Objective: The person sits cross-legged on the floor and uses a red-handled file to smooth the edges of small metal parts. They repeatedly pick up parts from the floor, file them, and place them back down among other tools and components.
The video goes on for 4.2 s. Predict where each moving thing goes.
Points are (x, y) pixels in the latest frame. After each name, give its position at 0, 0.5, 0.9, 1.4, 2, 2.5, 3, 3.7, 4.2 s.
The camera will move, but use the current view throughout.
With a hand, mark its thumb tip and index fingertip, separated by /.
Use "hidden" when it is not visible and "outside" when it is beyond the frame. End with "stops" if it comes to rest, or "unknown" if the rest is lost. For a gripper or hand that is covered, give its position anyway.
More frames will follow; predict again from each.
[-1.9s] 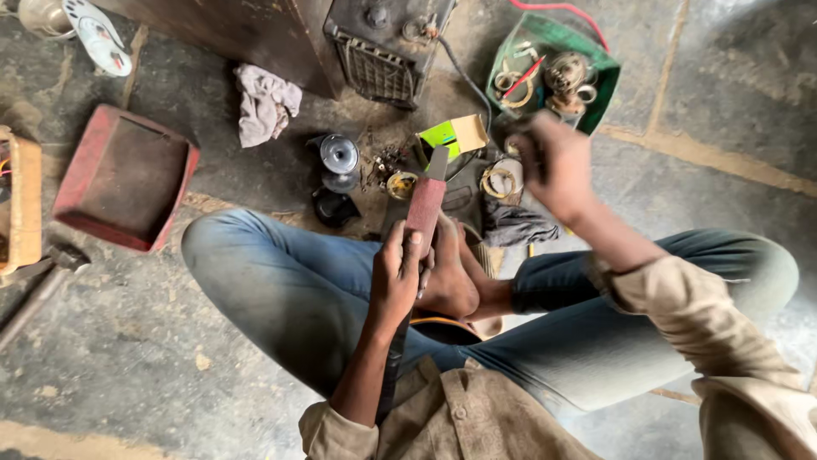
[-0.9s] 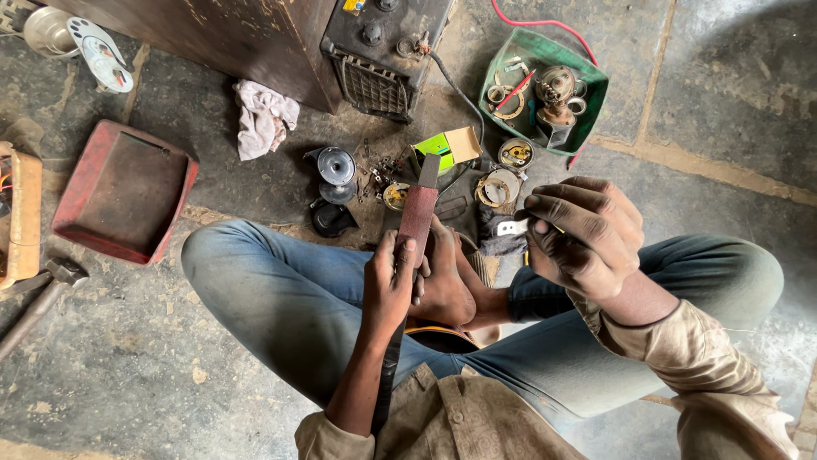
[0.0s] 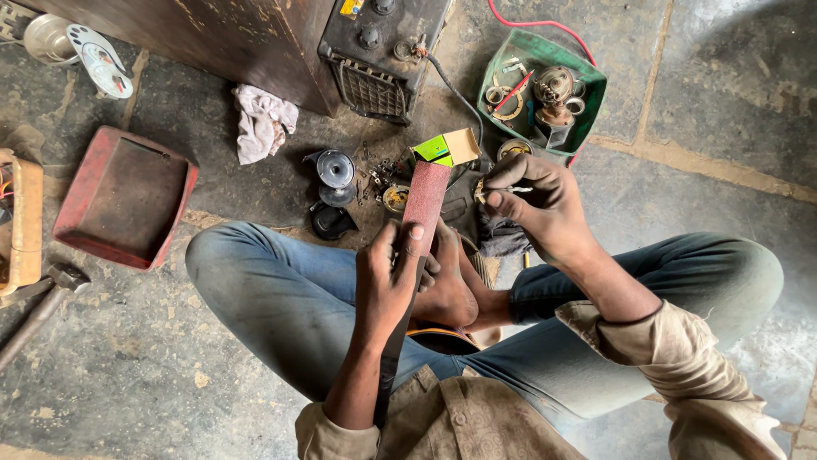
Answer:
flat file wrapped in red sandpaper: (412, 253) (409, 253) (416, 255) (429, 254) (433, 256) (436, 254) stops
shiny metal strip with hole: (485, 193) (486, 173) (469, 187) (445, 208) (449, 208) (451, 208) (452, 214) (443, 228) (465, 191)
left hand: (422, 229)/(425, 241) (420, 230)/(421, 248) (427, 232)/(430, 248) (440, 238)/(435, 239) (448, 249)/(428, 232) stops
right hand: (491, 198)/(494, 192) (485, 198)/(472, 181) (479, 201)/(480, 196) (472, 229)/(466, 218) (481, 230)/(467, 220) (489, 237)/(473, 223) (503, 233)/(493, 225) (498, 245)/(474, 217) (495, 248)/(484, 227)

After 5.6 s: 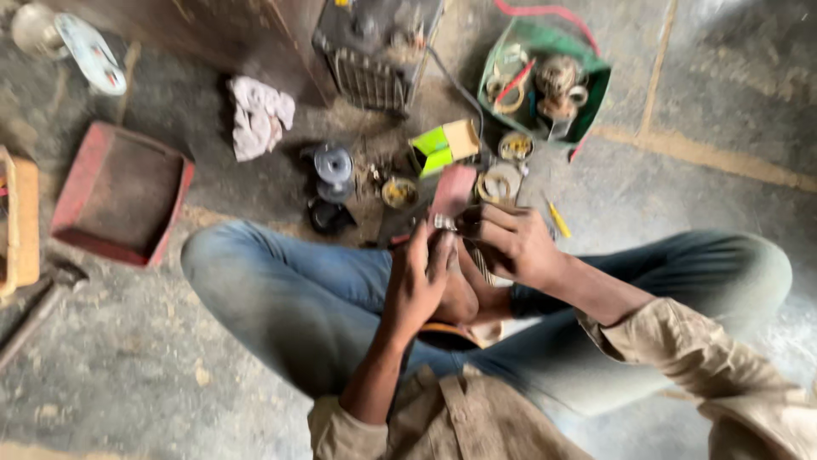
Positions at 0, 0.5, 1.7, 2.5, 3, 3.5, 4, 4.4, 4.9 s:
shiny metal strip with hole: (446, 222) (462, 182) (496, 161) (442, 204) (461, 180) (461, 186) (460, 192) (443, 208) (445, 196)
left hand: (452, 245)/(437, 228) (447, 244)/(421, 221) (442, 238)/(429, 238) (444, 243)/(416, 221) (451, 239)/(439, 237) (458, 243)/(442, 226) (457, 237)/(440, 238) stops
right hand: (495, 234)/(482, 214) (491, 241)/(470, 216) (516, 170)/(515, 177) (484, 217)/(468, 204) (488, 208)/(484, 202) (489, 200)/(496, 192) (481, 192)/(485, 188) (467, 200)/(473, 208) (464, 198)/(468, 202)

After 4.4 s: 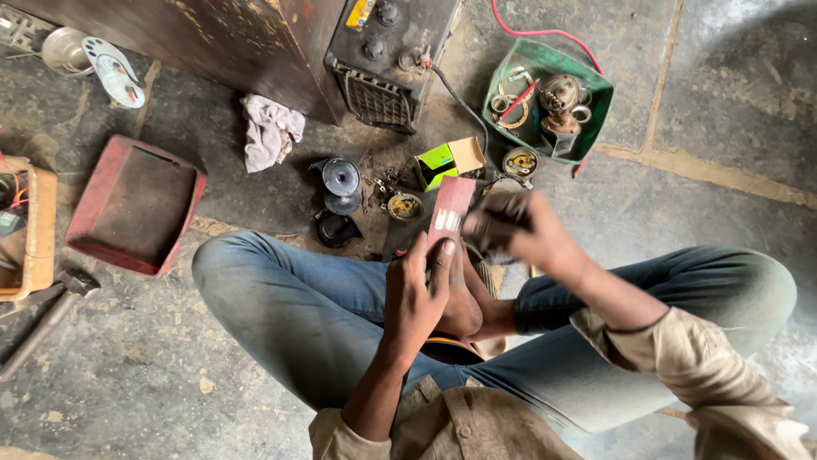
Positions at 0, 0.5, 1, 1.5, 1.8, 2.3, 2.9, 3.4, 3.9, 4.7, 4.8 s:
shiny metal strip with hole: (448, 221) (450, 210) (450, 190) (447, 204) (438, 226) (445, 217) (439, 208) (442, 232) (479, 194) (503, 222) (495, 211)
left hand: (453, 245)/(438, 244) (454, 244)/(442, 245) (443, 249)/(426, 233) (443, 251)/(427, 235) (444, 249)/(435, 238) (449, 246)/(432, 233) (443, 247)/(436, 236) (451, 256)/(447, 248) (450, 258)/(424, 237) (447, 245)/(440, 260) (445, 245)/(438, 260)
right hand: (471, 214)/(477, 222) (468, 212)/(472, 215) (461, 209)/(471, 216) (458, 217)/(469, 211) (466, 215)/(470, 206) (467, 216)/(474, 208) (459, 220)/(470, 220) (475, 221)/(475, 217) (503, 203)/(521, 200) (512, 223)/(527, 234) (505, 216)/(514, 220)

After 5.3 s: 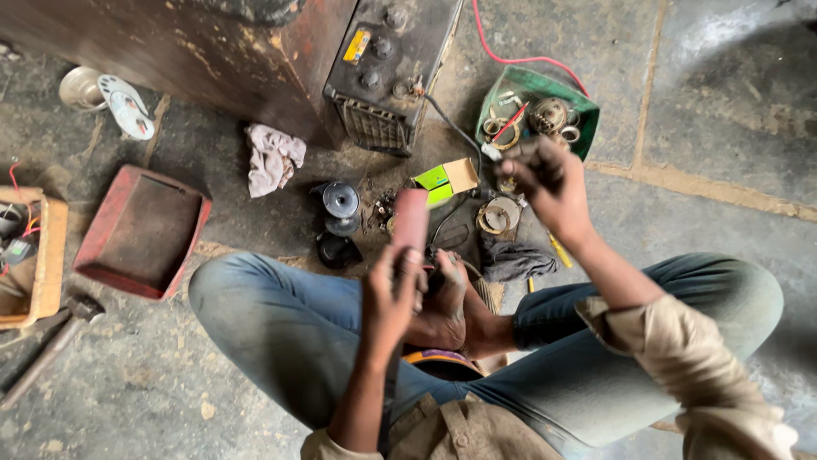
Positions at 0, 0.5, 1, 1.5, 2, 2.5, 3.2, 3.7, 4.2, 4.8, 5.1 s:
flat file wrapped in red sandpaper: (405, 268) (332, 296) (347, 295) (349, 296) (366, 298) (365, 294) (356, 292) (358, 292) stops
shiny metal strip with hole: (492, 152) (453, 98) (420, 52) stops
tiny metal piece: hidden hidden hidden hidden hidden (382, 184) (423, 212) hidden hidden hidden hidden
left hand: (416, 259)/(421, 263) (324, 255)/(335, 264) (342, 255)/(353, 264) (345, 253)/(357, 265) (367, 258)/(374, 273) (366, 256)/(373, 269) (359, 249)/(368, 261) (359, 248)/(368, 259) (359, 252)/(369, 265) (366, 256)/(375, 269) (366, 255)/(373, 270)
right hand: (507, 163)/(510, 157) (429, 41)/(436, 38) (471, 137)/(479, 123) (412, 240)/(413, 238) (372, 200)/(373, 195) (385, 180)/(387, 175) (434, 220)/(429, 194) (383, 198)/(389, 194) (370, 175)/(372, 170) (380, 197)/(382, 181) (383, 201)/(376, 190)

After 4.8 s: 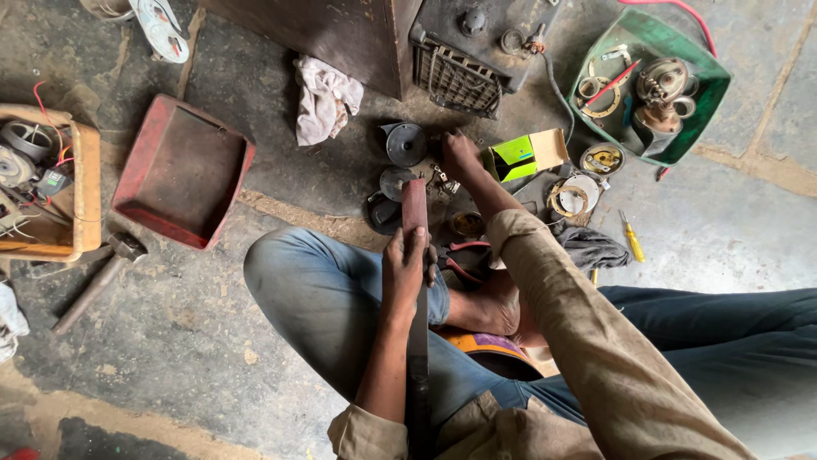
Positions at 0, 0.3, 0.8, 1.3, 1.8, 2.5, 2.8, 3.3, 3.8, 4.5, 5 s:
flat file wrapped in red sandpaper: (416, 268) (414, 267) (413, 268) (411, 265) (412, 264) (415, 267) (414, 263) (406, 260) (402, 258) stops
thin dark metal strip: hidden hidden hidden hidden hidden hidden (500, 188) (579, 249) (611, 315) (633, 300) (621, 271)
left hand: (422, 227)/(429, 241) (421, 226)/(427, 241) (420, 223)/(424, 239) (416, 222)/(423, 234) (418, 223)/(426, 236) (421, 225)/(427, 238) (420, 221)/(425, 234) (411, 217)/(418, 230) stops
right hand: (432, 151)/(436, 132) (438, 158)/(431, 144) (512, 179)/(505, 154) (517, 181)/(510, 148) (475, 187)/(466, 167) (446, 179)/(448, 172) (509, 181)/(504, 164) (606, 243)/(594, 233) (639, 321)/(639, 313) (662, 302)/(668, 291) (651, 270)/(637, 238)

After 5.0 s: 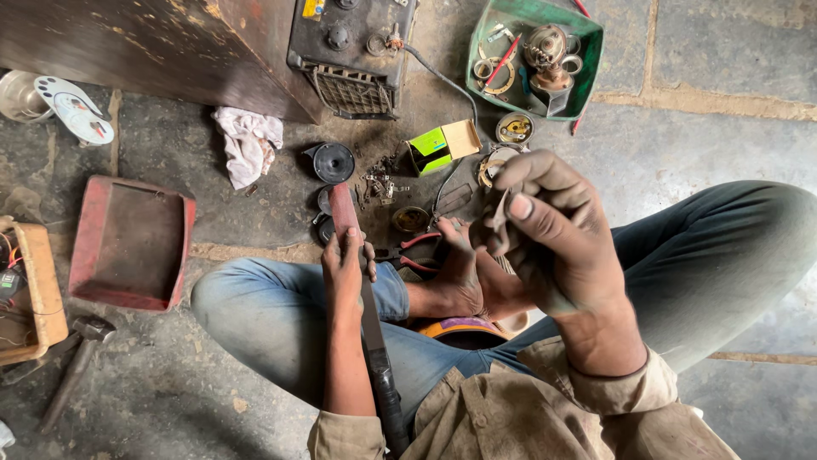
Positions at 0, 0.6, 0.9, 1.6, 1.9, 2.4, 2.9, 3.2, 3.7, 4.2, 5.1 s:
flat file wrapped in red sandpaper: (356, 268) (359, 266) (357, 265) (364, 260) (366, 259) (367, 262) (367, 262) (367, 261) (401, 259) (433, 264) (427, 265)
thin dark metal strip: (499, 210) (471, 192) (460, 202) (393, 199) (426, 181) (437, 155) (442, 157) (435, 164) (490, 168) (457, 219) hidden
left hand: (351, 228)/(363, 238) (353, 228)/(364, 237) (352, 228)/(363, 237) (358, 225)/(369, 236) (361, 222)/(372, 233) (362, 222)/(372, 234) (362, 223)/(373, 233) (363, 222)/(373, 232) (412, 230)/(417, 239) (451, 247)/(455, 252) (440, 245)/(450, 240)
right hand: (519, 201)/(505, 178) (494, 197)/(493, 180) (473, 207)/(481, 192) (434, 229)/(426, 201) (437, 185)/(453, 178) (452, 167)/(458, 148) (464, 163)/(461, 145) (452, 169)/(458, 154) (492, 183)/(485, 159) (490, 243)/(461, 216) (488, 240)/(473, 227)

